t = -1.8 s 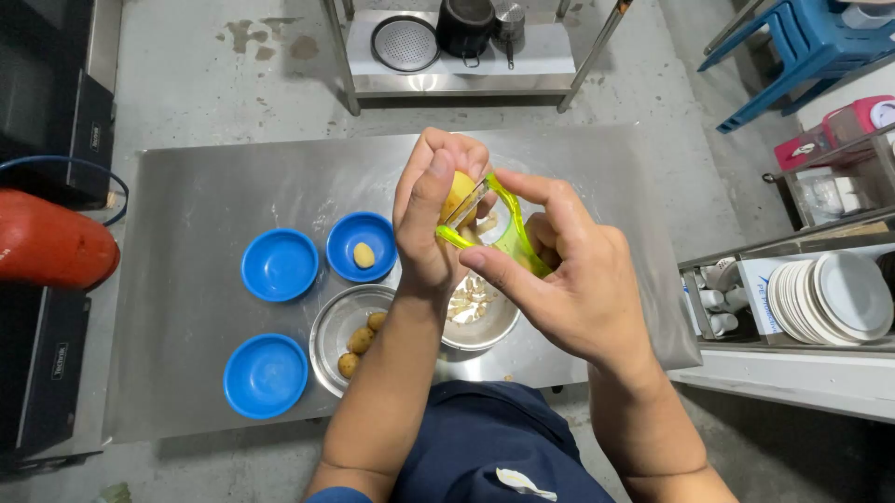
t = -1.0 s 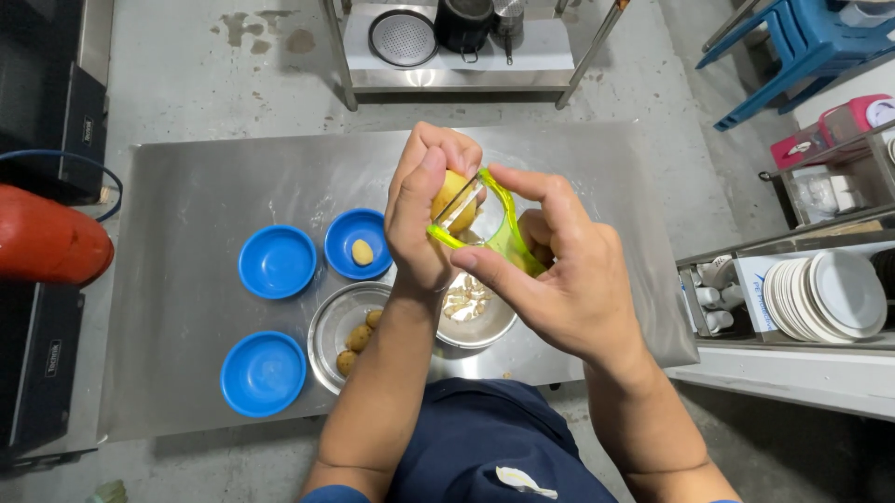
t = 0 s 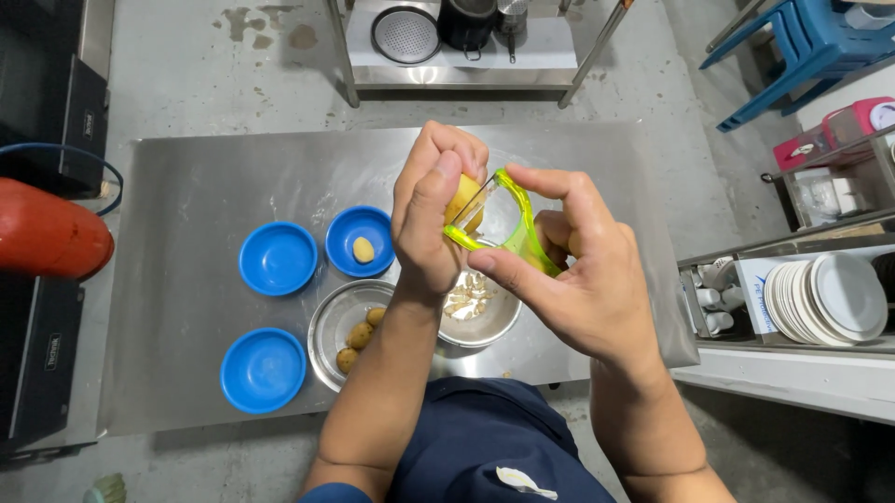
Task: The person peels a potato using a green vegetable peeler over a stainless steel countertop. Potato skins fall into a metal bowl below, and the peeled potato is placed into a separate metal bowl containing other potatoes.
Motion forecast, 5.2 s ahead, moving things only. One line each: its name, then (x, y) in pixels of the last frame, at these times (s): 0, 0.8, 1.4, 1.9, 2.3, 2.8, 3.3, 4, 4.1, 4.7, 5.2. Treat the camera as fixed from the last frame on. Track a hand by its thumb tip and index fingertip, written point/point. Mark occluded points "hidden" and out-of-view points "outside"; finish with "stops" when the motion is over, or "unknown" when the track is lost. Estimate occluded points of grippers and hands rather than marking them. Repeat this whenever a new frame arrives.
small yellow potato: (464, 203) (465, 205) (458, 191) (463, 192) (450, 163) (479, 101) (462, 87) (457, 29) (450, 40) (412, 180) (417, 187)
green vegetable peeler: (515, 235) (514, 241) (515, 238) (514, 236) (515, 229) (542, 165) (516, 135) (522, 116) (518, 124) (460, 206) (467, 223)
left hand: (443, 162)/(465, 180) (439, 167)/(463, 175) (432, 146)/(460, 156) (437, 150)/(465, 162) (415, 108)/(447, 124) (449, 33)/(486, 64) (430, 20)/(462, 44) outside outside (385, 138)/(413, 156) (394, 149)/(417, 162)
right hand: (479, 255)/(517, 174) (476, 258)/(514, 186) (481, 257)/(514, 176) (469, 243)/(503, 168) (468, 245)/(502, 156) (486, 175)/(538, 76) (463, 141)/(507, 60) (475, 124)/(508, 38) (471, 136)/(503, 43) (420, 225)/(441, 149) (430, 239)/(450, 174)

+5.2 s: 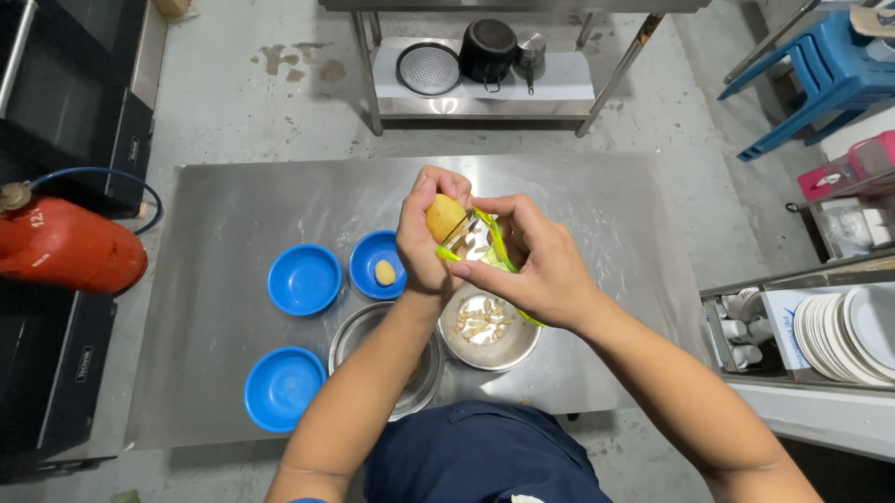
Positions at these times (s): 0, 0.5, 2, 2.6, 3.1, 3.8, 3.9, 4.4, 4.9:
small yellow potato: (446, 219) (441, 226) (447, 223) (452, 214) (454, 216) (460, 218) (460, 216) (457, 213) (461, 245)
green vegetable peeler: (494, 254) (487, 258) (498, 256) (504, 258) (500, 264) (503, 263) (503, 262) (506, 274) (510, 274)
left hand: (426, 184)/(447, 195) (420, 196)/(439, 208) (418, 189)/(440, 200) (419, 179)/(457, 191) (422, 179)/(441, 193) (429, 180)/(451, 194) (431, 178)/(448, 191) (428, 189)/(448, 188) (447, 217)/(463, 217)
right hand: (458, 269)/(479, 208) (449, 269)/(472, 213) (462, 273)/(488, 212) (468, 273)/(492, 214) (467, 276)/(490, 224) (471, 274)/(494, 226) (470, 275)/(493, 223) (479, 288)/(493, 232) (481, 295)/(499, 221)

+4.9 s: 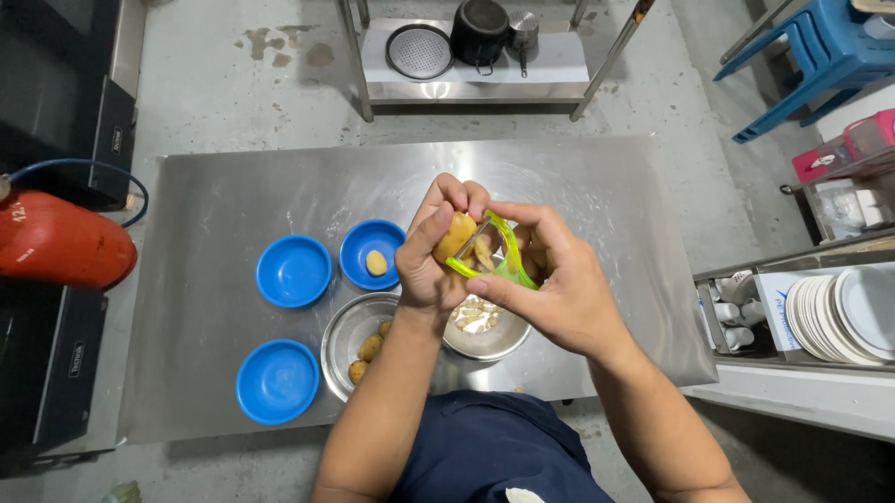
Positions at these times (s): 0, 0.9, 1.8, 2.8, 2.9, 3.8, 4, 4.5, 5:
small yellow potato: (454, 236) (454, 242) (458, 245) (454, 243) (461, 243) (446, 244) (453, 225) (476, 233) (469, 247)
green vegetable peeler: (505, 265) (514, 274) (507, 277) (507, 274) (513, 272) (506, 292) (522, 287) (520, 262) (511, 275)
left hand: (438, 206)/(456, 207) (439, 236)/(470, 224) (441, 226)/(463, 235) (442, 234)/(466, 230) (443, 213)/(472, 236) (416, 204)/(457, 238) (414, 176)/(467, 202) (450, 207)/(482, 220) (445, 215)/(469, 232)
right hand: (476, 287)/(494, 210) (480, 298)/(500, 217) (472, 296)/(484, 231) (472, 293)/(490, 214) (475, 294)/(495, 214) (465, 315)/(488, 237) (488, 307)/(512, 230) (480, 279)/(514, 190) (465, 290)/(500, 206)

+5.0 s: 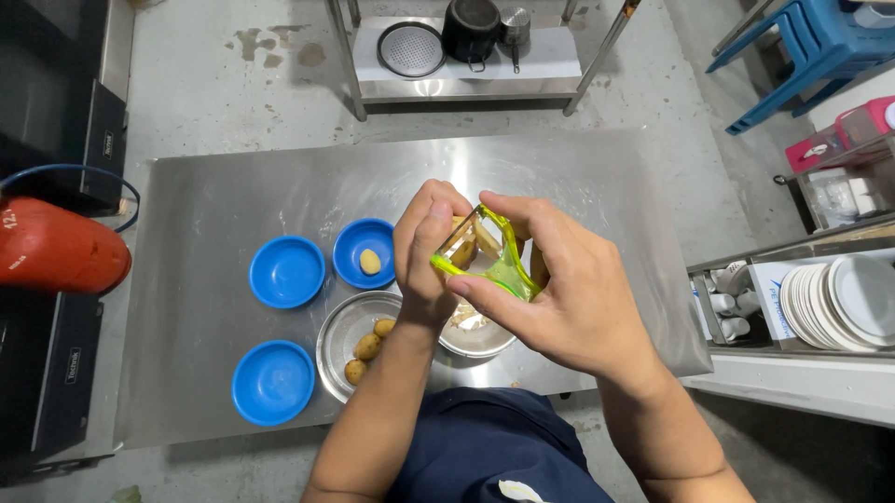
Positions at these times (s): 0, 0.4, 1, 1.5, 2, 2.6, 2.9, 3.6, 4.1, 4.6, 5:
small yellow potato: (460, 240) (467, 238) (477, 229) (442, 213) (463, 220) (472, 219) (450, 207) (463, 222) (446, 203) (457, 202) (453, 193)
green vegetable peeler: (501, 267) (502, 265) (512, 262) (498, 271) (509, 258) (511, 250) (514, 253) (506, 255) (501, 270) (507, 256) (513, 257)
left hand: (435, 209)/(460, 226) (439, 206)/(465, 224) (457, 200)/(482, 208) (415, 178)/(449, 190) (437, 193)/(469, 198) (448, 184)/(473, 195) (432, 174)/(459, 179) (437, 187)/(465, 193) (414, 161)/(448, 176) (424, 162)/(462, 179) (401, 152)/(456, 167)
right hand: (456, 283)/(489, 198) (462, 280)/(494, 204) (471, 271)/(508, 201) (456, 285)/(491, 212) (462, 271)/(505, 187) (467, 265)/(500, 190) (476, 268)/(500, 198) (465, 268)/(497, 198) (465, 288)/(492, 223) (465, 268)/(503, 192) (472, 270)/(506, 196)

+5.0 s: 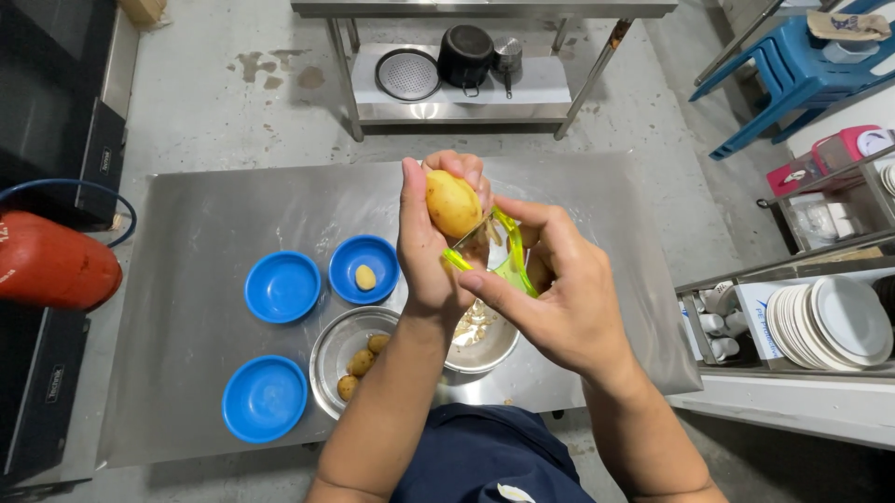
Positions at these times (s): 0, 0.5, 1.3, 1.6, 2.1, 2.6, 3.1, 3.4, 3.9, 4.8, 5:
small yellow potato: (452, 204) (442, 227) (433, 236) (423, 225) (422, 183) (452, 212) (460, 231) (460, 230) (456, 230) (447, 228) (454, 232)
green vegetable peeler: (508, 264) (503, 265) (478, 275) (470, 290) (565, 250) (508, 261) (499, 263) (500, 261) (500, 269) stops
left hand: (403, 165)/(455, 180) (416, 187)/(437, 197) (409, 211)/(418, 208) (392, 192)/(408, 188) (357, 158)/(412, 153) (438, 176)/(454, 187) (438, 207)/(455, 207) (429, 197)/(454, 200) (433, 198)/(456, 209) (423, 189)/(445, 202) (431, 199)/(450, 208)
right hand: (469, 276)/(502, 207) (465, 283)/(494, 209) (441, 289)/(471, 217) (433, 310)/(461, 233) (546, 266)/(591, 199) (475, 270)/(509, 203) (457, 273)/(492, 205) (459, 274)/(498, 204) (461, 279)/(497, 207) (463, 284)/(497, 215) (459, 279)/(495, 204)

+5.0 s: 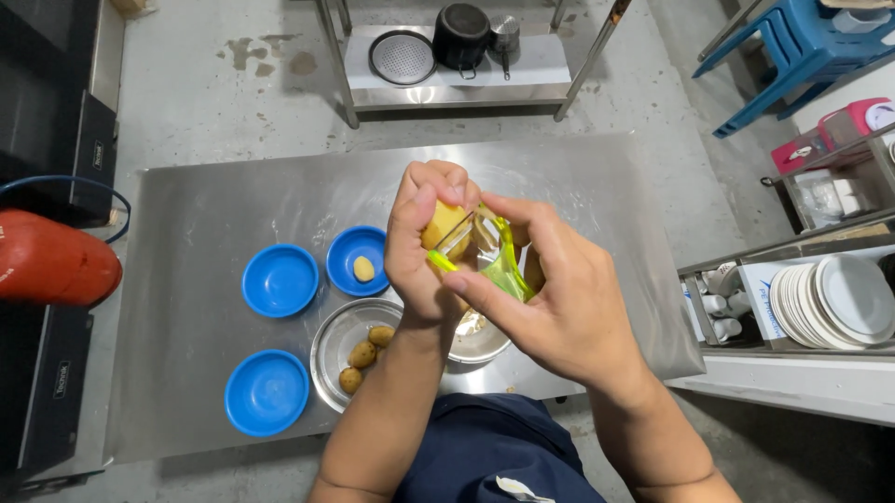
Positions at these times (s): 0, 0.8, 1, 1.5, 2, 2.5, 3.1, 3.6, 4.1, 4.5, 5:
small yellow potato: (446, 228) (432, 265) (443, 273) (453, 279) (452, 282) (448, 265) (441, 238) (469, 136) (475, 146) (461, 144) (449, 121)
green vegetable peeler: (496, 268) (491, 312) (485, 291) (491, 300) (509, 304) (516, 306) (496, 271) (534, 187) (531, 196) (514, 185) (498, 155)
left hand: (422, 193)/(442, 203) (412, 238)/(428, 247) (434, 252)/(442, 259) (466, 280)/(467, 276) (474, 278)/(471, 282) (461, 282)/(456, 271) (434, 218)/(447, 219) (444, 81)/(475, 111) (446, 96)/(478, 111) (424, 88)/(455, 107) (422, 67)/(447, 88)
right hand: (452, 278)/(487, 198) (485, 308)/(500, 286) (492, 296)/(509, 268) (498, 293)/(485, 298) (513, 279)/(498, 271) (521, 280)/(504, 289) (504, 273)/(500, 260) (492, 194)/(555, 101) (469, 215)/(522, 95) (461, 202)/(500, 96) (450, 173)/(489, 73)

